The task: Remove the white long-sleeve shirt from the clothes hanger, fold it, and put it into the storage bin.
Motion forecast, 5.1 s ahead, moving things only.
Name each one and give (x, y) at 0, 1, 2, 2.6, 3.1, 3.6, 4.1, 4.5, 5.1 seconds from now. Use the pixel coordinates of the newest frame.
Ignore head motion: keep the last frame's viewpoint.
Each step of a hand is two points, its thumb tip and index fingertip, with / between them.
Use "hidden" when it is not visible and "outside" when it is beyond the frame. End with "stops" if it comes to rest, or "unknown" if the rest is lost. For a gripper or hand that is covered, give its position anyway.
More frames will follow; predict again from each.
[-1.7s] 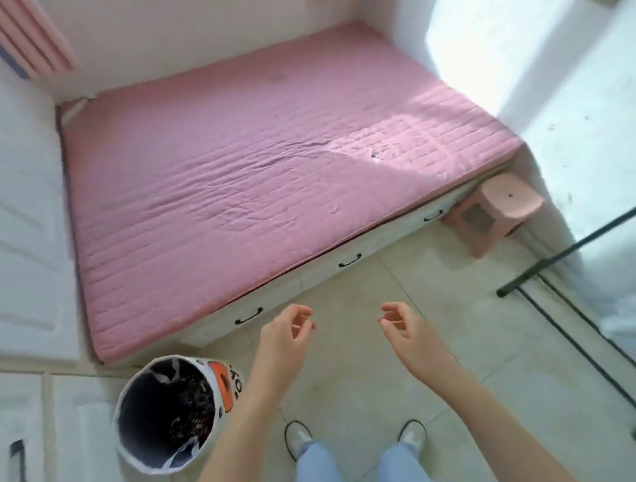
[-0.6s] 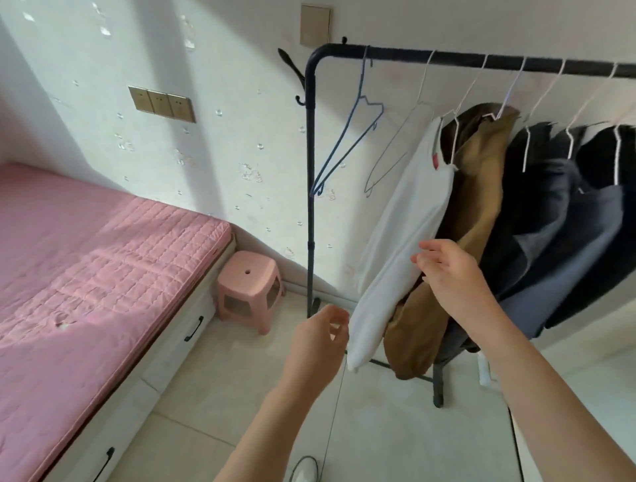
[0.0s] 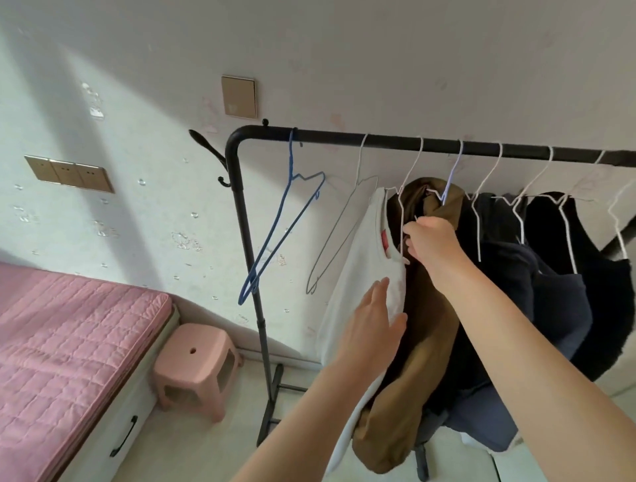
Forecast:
white long-sleeve sweatshirt: (360, 288) (417, 334) (439, 394) (380, 385) (331, 375) (332, 431) outside outside hidden
pale pink wire hanger: (401, 214) (460, 210) (563, 282) (473, 245) (404, 224) (406, 241) (612, 350) (612, 350) hidden
left hand: (407, 309)/(391, 270) (434, 255)/(431, 250) (365, 235)/(373, 245) (396, 264)/(407, 280) (353, 272)/(364, 285) (348, 293)/(353, 311) (331, 364)/(348, 365) outside unknown
right hand: (409, 233)/(405, 232) (440, 208)/(451, 216) (601, 288)/(629, 315) (472, 199)/(458, 215) (409, 218)/(404, 208) (416, 206)/(421, 220) (396, 347)/(386, 327) outside unknown

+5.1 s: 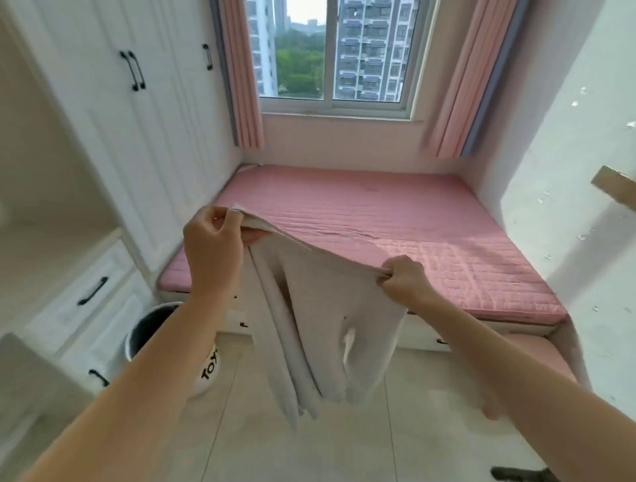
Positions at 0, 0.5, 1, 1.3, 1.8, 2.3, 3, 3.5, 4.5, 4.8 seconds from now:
white long-sleeve sweatshirt: (318, 318) (72, 307) outside outside outside outside outside outside outside outside
left hand: (236, 208)/(242, 214) outside outside outside unknown
right hand: (389, 282)/(387, 290) (158, 201)/(156, 199) outside outside outside outside outside outside outside outside

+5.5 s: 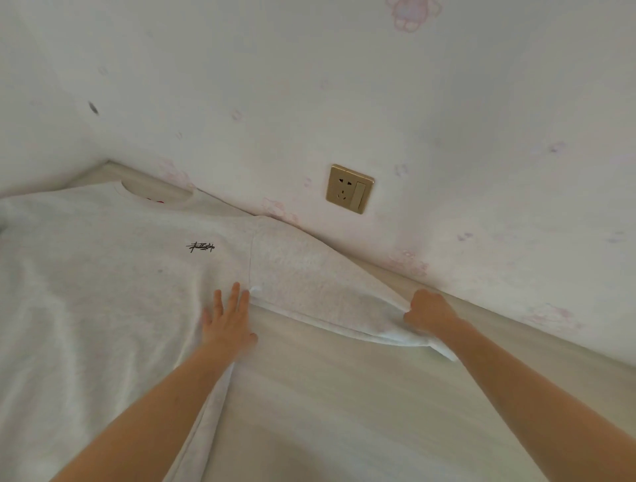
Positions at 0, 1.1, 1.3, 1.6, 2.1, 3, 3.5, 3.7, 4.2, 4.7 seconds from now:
white long-sleeve sweatshirt: (114, 328) (74, 328) (51, 328) (4, 334) (36, 348) (58, 368) (62, 382) (57, 387) (36, 404) (52, 383)
left hand: (252, 331)/(244, 287) (260, 322)/(238, 288) (222, 286)/(227, 300) (149, 299)/(167, 303) (191, 309)/(191, 319) (192, 384)/(174, 395) (186, 432)/(183, 437) (163, 442)/(160, 449) outside outside
right hand: (409, 312)/(414, 312) (326, 187)/(317, 179) (199, 122)/(190, 117) outside/(6, 137) (218, 237)/(215, 227) (259, 258)/(264, 253) (199, 372)/(192, 377) (191, 366)/(193, 359) (157, 334)/(163, 331) (203, 256)/(201, 248)

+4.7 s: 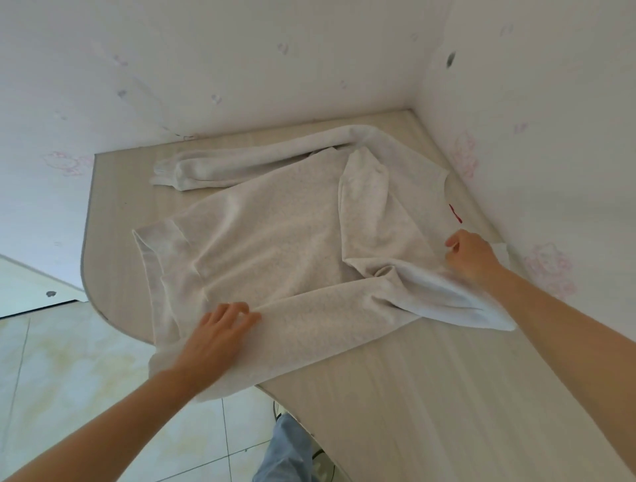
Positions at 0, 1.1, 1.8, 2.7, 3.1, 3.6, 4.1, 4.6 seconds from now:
white long-sleeve sweatshirt: (298, 263) (306, 257) (321, 260) (307, 252) (305, 246) (296, 257) (311, 257) (306, 245)
left hand: (229, 351)/(253, 316) (324, 297)/(316, 302) (398, 199)/(382, 204) (383, 134)/(391, 128) (384, 279)/(408, 277) (358, 325)/(378, 292) (285, 234)/(283, 220) (243, 161)/(229, 161)
right hand: (449, 254)/(450, 244) (490, 317)/(493, 320) (485, 326)/(492, 324) (445, 291)/(435, 288) (496, 272)/(463, 297) (436, 337)/(432, 341) (442, 244)/(448, 255) (393, 160)/(398, 156)

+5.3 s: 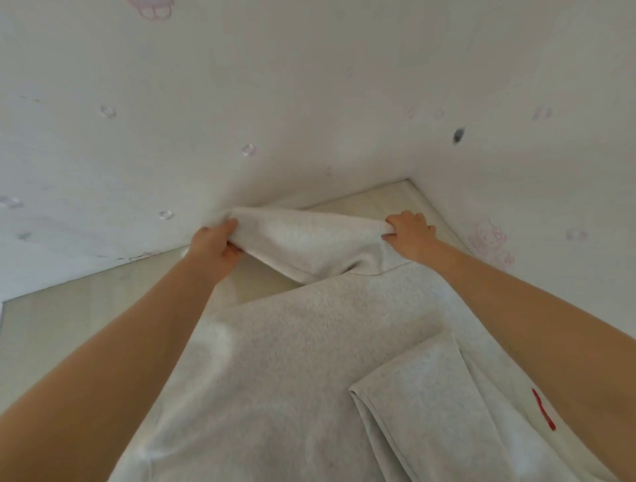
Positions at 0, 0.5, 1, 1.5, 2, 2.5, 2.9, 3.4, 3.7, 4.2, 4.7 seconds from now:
white long-sleeve sweatshirt: (318, 378) (342, 417) outside outside outside (328, 469) (321, 472) (323, 479) outside outside outside
left hand: (239, 224)/(236, 220) (279, 163)/(256, 114) (375, 429)/(337, 313) (356, 476)/(341, 384) outside (171, 379)/(117, 365) (147, 352)/(137, 353) (96, 407)/(87, 397) (86, 429)/(95, 406) outside/(87, 469) (335, 443)/(350, 378)
right hand: (384, 232)/(386, 226) (436, 240)/(433, 226) (496, 403)/(487, 393) (447, 390)/(435, 414) (443, 396)/(445, 404) (486, 357)/(492, 372) (483, 341)/(485, 343) (506, 365)/(517, 377) (505, 357)/(528, 359) (509, 392)/(534, 376) outside/(523, 453)

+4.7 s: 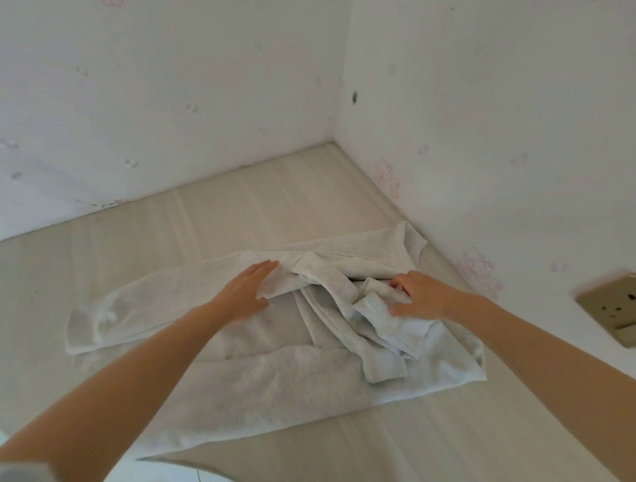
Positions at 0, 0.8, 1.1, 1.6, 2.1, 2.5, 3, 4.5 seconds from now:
white long-sleeve sweatshirt: (273, 343) (302, 369) (290, 349) (282, 338) (278, 344) (278, 348) (257, 329) (228, 409)
left hand: (265, 300)/(274, 258) (391, 390)/(411, 344) (384, 406)/(396, 359) (367, 354)/(368, 356) (328, 390)/(319, 385) (233, 330)/(238, 301) (194, 391)/(201, 381) outside/(126, 417)
right hand: (387, 309)/(391, 290) (531, 377)/(483, 357) (478, 283)/(445, 271) (400, 292)/(398, 320) (423, 371)/(438, 385) (372, 353)/(405, 376) (357, 285)/(380, 263) outside

